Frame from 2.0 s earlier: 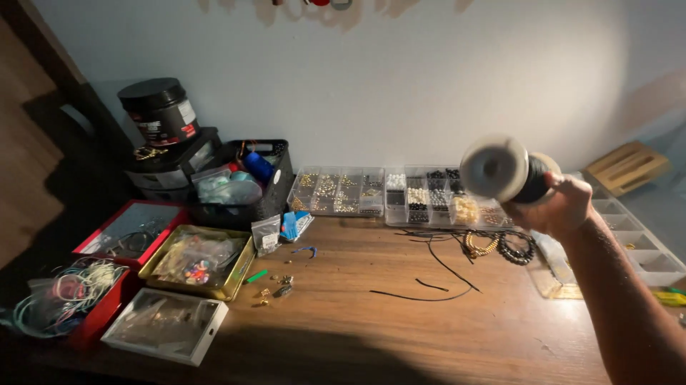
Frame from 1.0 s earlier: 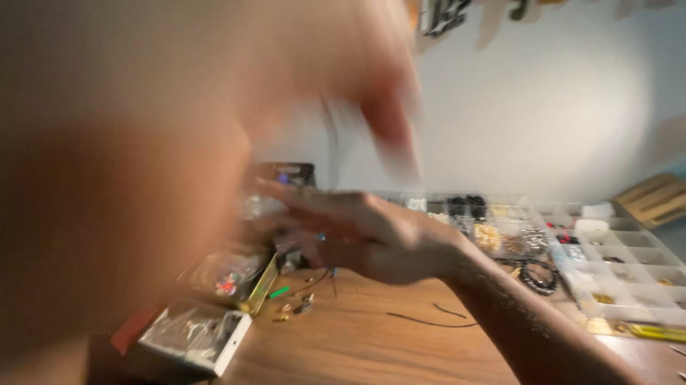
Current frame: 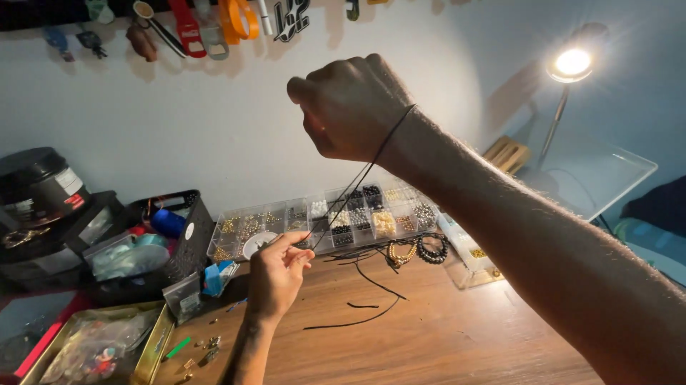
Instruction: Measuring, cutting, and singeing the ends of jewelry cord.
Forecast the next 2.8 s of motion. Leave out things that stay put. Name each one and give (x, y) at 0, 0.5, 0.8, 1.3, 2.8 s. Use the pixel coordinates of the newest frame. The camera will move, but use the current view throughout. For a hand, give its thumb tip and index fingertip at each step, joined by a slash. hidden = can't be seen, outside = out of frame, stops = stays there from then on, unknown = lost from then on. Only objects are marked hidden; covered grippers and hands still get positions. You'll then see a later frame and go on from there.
length of black cord: (362, 176) (384, 176) (402, 169) (433, 183) (413, 320)
blue-handled scissors: hidden hidden (569, 302) (569, 302) (385, 332)
left hand: (307, 253)/(310, 234) (348, 266)/(357, 248) (345, 264)/(351, 258) (341, 274)/(349, 277) (328, 260)/(324, 267)
right hand: (319, 110)/(320, 108) (322, 97)/(322, 93) (360, 104)/(362, 98) (370, 112)/(370, 115) (409, 363)/(402, 353)

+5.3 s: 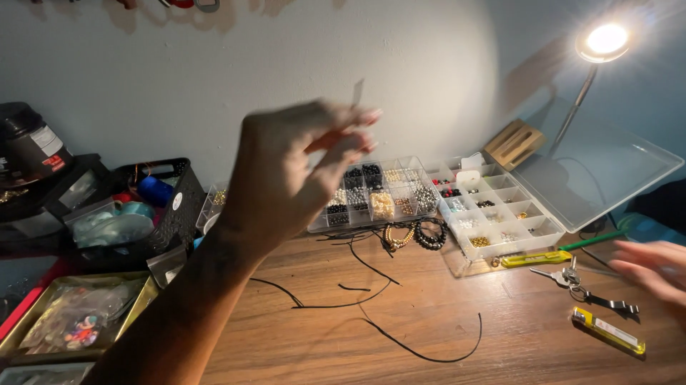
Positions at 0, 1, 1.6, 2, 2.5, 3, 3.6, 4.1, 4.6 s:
length of black cord: (402, 344) (347, 283) (423, 246) (472, 222) (371, 294) (324, 315) (320, 322) (333, 318) (331, 325)
yellow lighter: (608, 330) (608, 330) (608, 330) (608, 330) (608, 330) (588, 308) (469, 273) (384, 260) (380, 279)
left hand: (356, 134)/(369, 117) (242, 216)/(247, 203) (153, 226)/(146, 217) (198, 227)/(191, 212) (350, 274)/(353, 273) (347, 272)/(350, 273) (349, 278)/(350, 279) (358, 285)/(358, 289) (359, 288)/(360, 287)
right hand: (588, 264)/(574, 234) (453, 202)/(453, 217) (511, 172)/(507, 154) (481, 195)/(477, 166) (370, 267)/(368, 259) (589, 316)/(587, 297) (448, 291)/(455, 287) (356, 280)/(356, 280) (365, 276)/(357, 284)

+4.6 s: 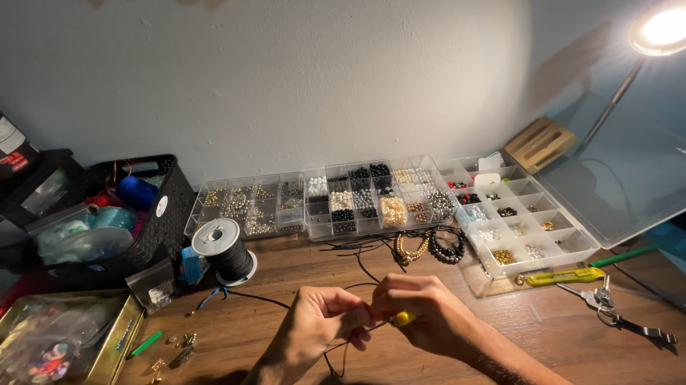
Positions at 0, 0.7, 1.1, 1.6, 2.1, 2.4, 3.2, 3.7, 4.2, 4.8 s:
length of black cord: (341, 364) (345, 349) (368, 331) (370, 366) (363, 370) stops
yellow lighter: (403, 318) (399, 307) (391, 285) (392, 304) (390, 303) (391, 305) (393, 294) (386, 310) stops
left hand: (371, 315)/(372, 313) (366, 303)/(367, 305) (360, 300)/(365, 298) (359, 298)/(356, 279) (366, 302)/(348, 289) (365, 301)/(349, 292) (362, 298)/(346, 291) (365, 300)/(346, 290) (369, 303)/(349, 292) (372, 305)/(351, 296)
right hand: (382, 308)/(372, 317) (371, 306)/(370, 306) (388, 285)/(379, 298) (374, 306)/(411, 317) (376, 306)/(404, 322) (375, 307)/(406, 323) (381, 304)/(388, 297) (378, 298)/(376, 284) (373, 306)/(366, 278) (376, 294)/(378, 303)

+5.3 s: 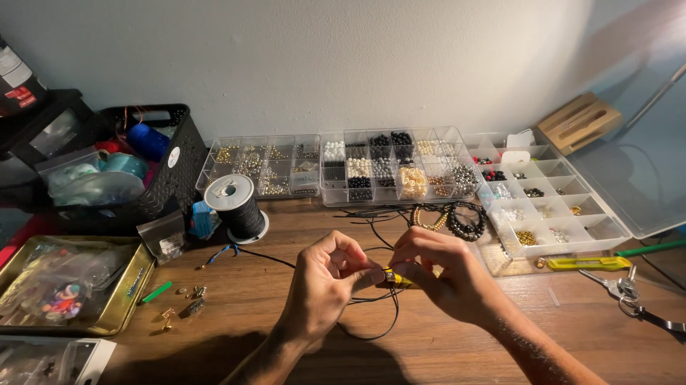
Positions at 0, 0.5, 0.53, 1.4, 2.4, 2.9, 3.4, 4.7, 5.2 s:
yellow lighter: (402, 278) (411, 253) (409, 252) (401, 267) (401, 272) (398, 270) (398, 270) (398, 270) (402, 250)
left hand: (386, 274)/(363, 263) (377, 263)/(362, 258) (376, 262)/(361, 257) (378, 262)/(361, 258) (375, 260)/(360, 255) (380, 264)/(366, 259) (384, 267)/(367, 261) (385, 270)/(365, 262) (373, 258)/(357, 254)
right hand: (397, 261)/(399, 270) (399, 266)/(406, 252) (398, 263)/(405, 251) (390, 268)/(423, 280) (381, 286)/(396, 273) (393, 257)/(390, 267) (395, 257)/(394, 266) (398, 259)/(394, 263) (393, 261)/(402, 252)

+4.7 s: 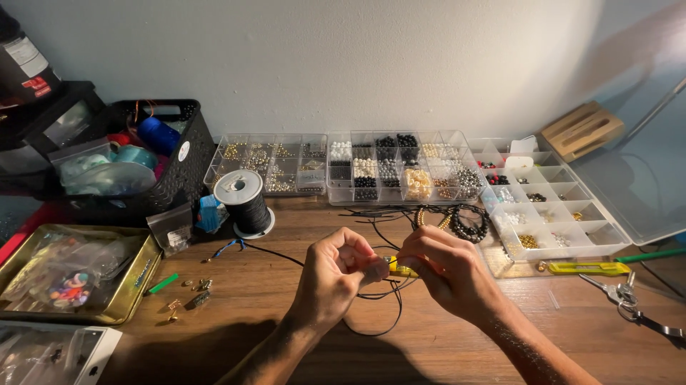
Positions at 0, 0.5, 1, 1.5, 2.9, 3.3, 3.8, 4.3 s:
yellow lighter: (403, 268) (406, 249) (415, 261) (408, 264) (405, 268) (396, 271) stops
left hand: (391, 267)/(371, 259) (379, 255)/(363, 251) (384, 258)/(367, 252) (385, 259)/(368, 254) (384, 257)/(366, 254) (388, 261)/(370, 255) stops
right hand: (404, 255)/(401, 260) (398, 259)/(407, 251) (396, 265)/(424, 283) (391, 265)/(420, 282) (391, 276)/(398, 258) (398, 255)/(400, 234) (395, 262)/(388, 251) (397, 259)/(391, 258)

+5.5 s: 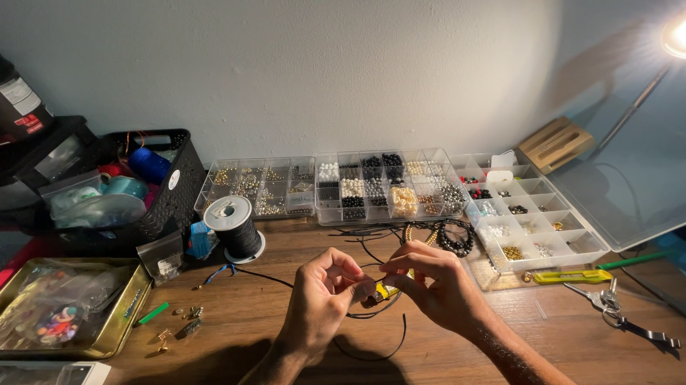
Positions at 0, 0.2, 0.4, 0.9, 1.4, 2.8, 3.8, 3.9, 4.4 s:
right hand: (386, 277)/(381, 274) (387, 274)/(383, 274) (388, 274)/(385, 276) (390, 274)/(385, 276) (392, 273)/(393, 284) (384, 280)/(391, 290) (387, 274)/(395, 284) (392, 270)/(398, 279) (384, 277)/(388, 286)

